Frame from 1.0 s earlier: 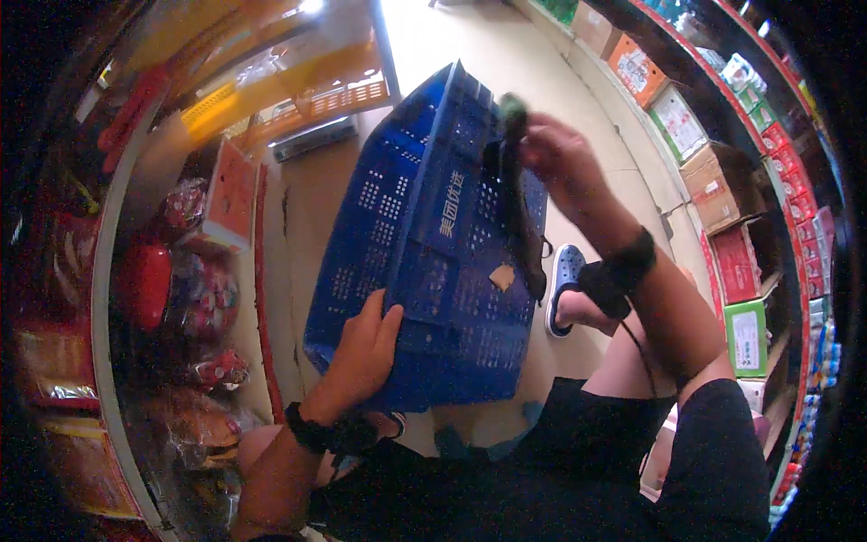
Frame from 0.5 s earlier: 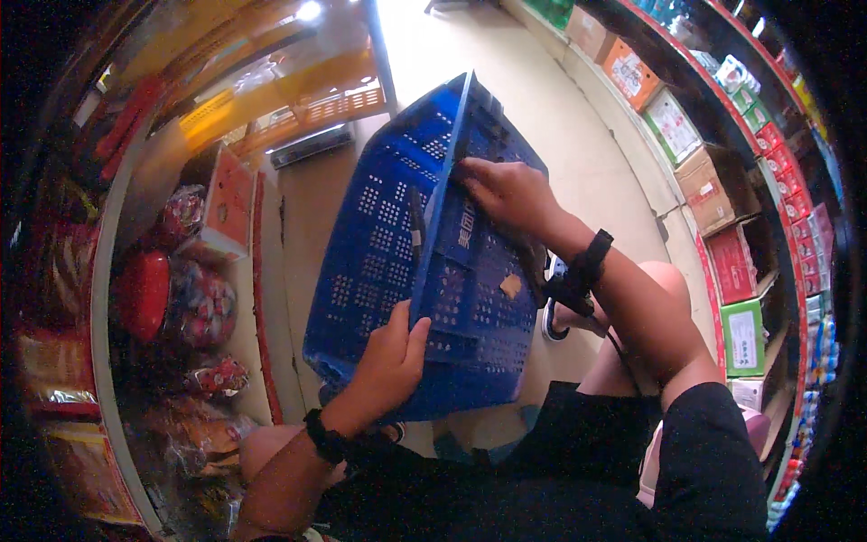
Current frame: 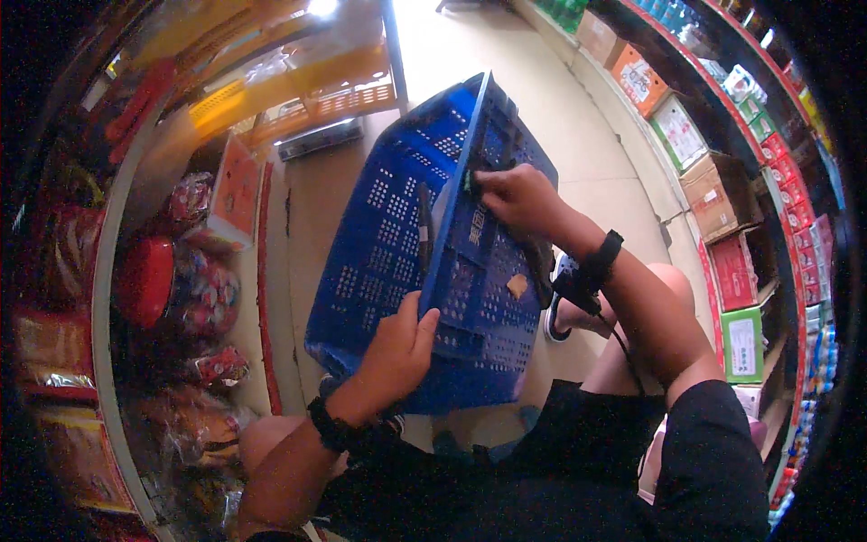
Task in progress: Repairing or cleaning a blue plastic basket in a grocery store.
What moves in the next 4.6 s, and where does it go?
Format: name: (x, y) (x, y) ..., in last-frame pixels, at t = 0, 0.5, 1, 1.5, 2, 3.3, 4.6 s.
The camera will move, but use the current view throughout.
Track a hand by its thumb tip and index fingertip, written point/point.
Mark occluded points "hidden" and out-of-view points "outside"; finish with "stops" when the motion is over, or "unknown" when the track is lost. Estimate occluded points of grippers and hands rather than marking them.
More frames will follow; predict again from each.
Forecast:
dark green cleaning rag: (528, 251) (463, 237) (475, 186) (486, 212) (518, 211) (517, 183) (505, 225)
left hand: (433, 312)/(425, 302) (431, 312)/(422, 300) (429, 315)/(420, 304) (413, 305)/(404, 294) (404, 305)/(395, 289) (424, 306)/(414, 294) (417, 305)/(408, 295)
right hand: (489, 194)/(478, 182) (478, 239)/(460, 234) (480, 191)/(476, 182) (464, 232)/(449, 219) (538, 163)/(522, 161) (507, 202)/(503, 198) (499, 247)/(482, 239)

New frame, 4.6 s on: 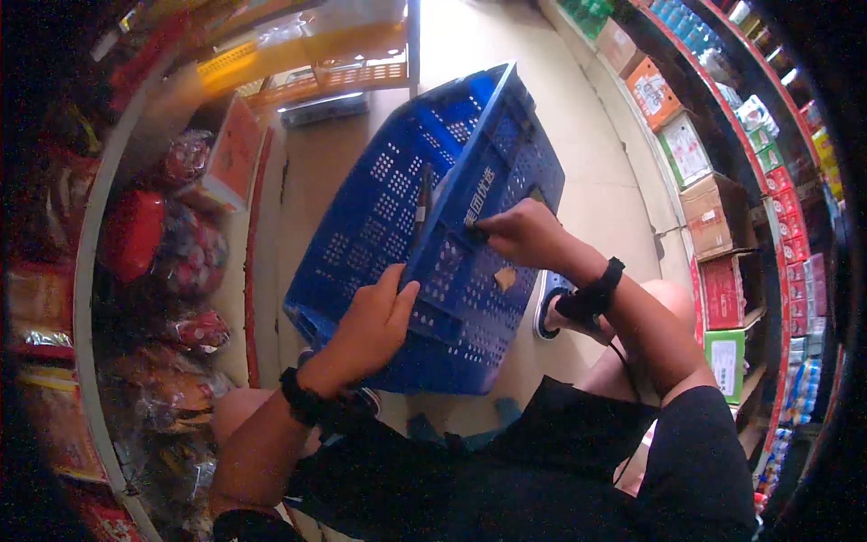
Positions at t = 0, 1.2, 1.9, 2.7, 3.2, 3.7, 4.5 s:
blue plastic basket: (431, 237) (435, 226) (447, 216) (436, 218) (441, 226) (446, 228) (434, 218)
dark green cleaning rag: (508, 214) (547, 178) (555, 113) (530, 124) (547, 122) (565, 133) (558, 136)
left hand: (412, 285)/(403, 273) (334, 251)/(320, 247) (384, 234)/(354, 221) (429, 270)/(398, 254) (434, 276)/(407, 262) (434, 283)/(411, 268) (446, 290)/(424, 272)
right hand: (500, 236)/(484, 225) (580, 131)/(578, 137) (567, 93)/(552, 89) (526, 133)/(535, 111) (541, 129)/(541, 121) (545, 141)/(551, 136) (543, 142)/(545, 139)

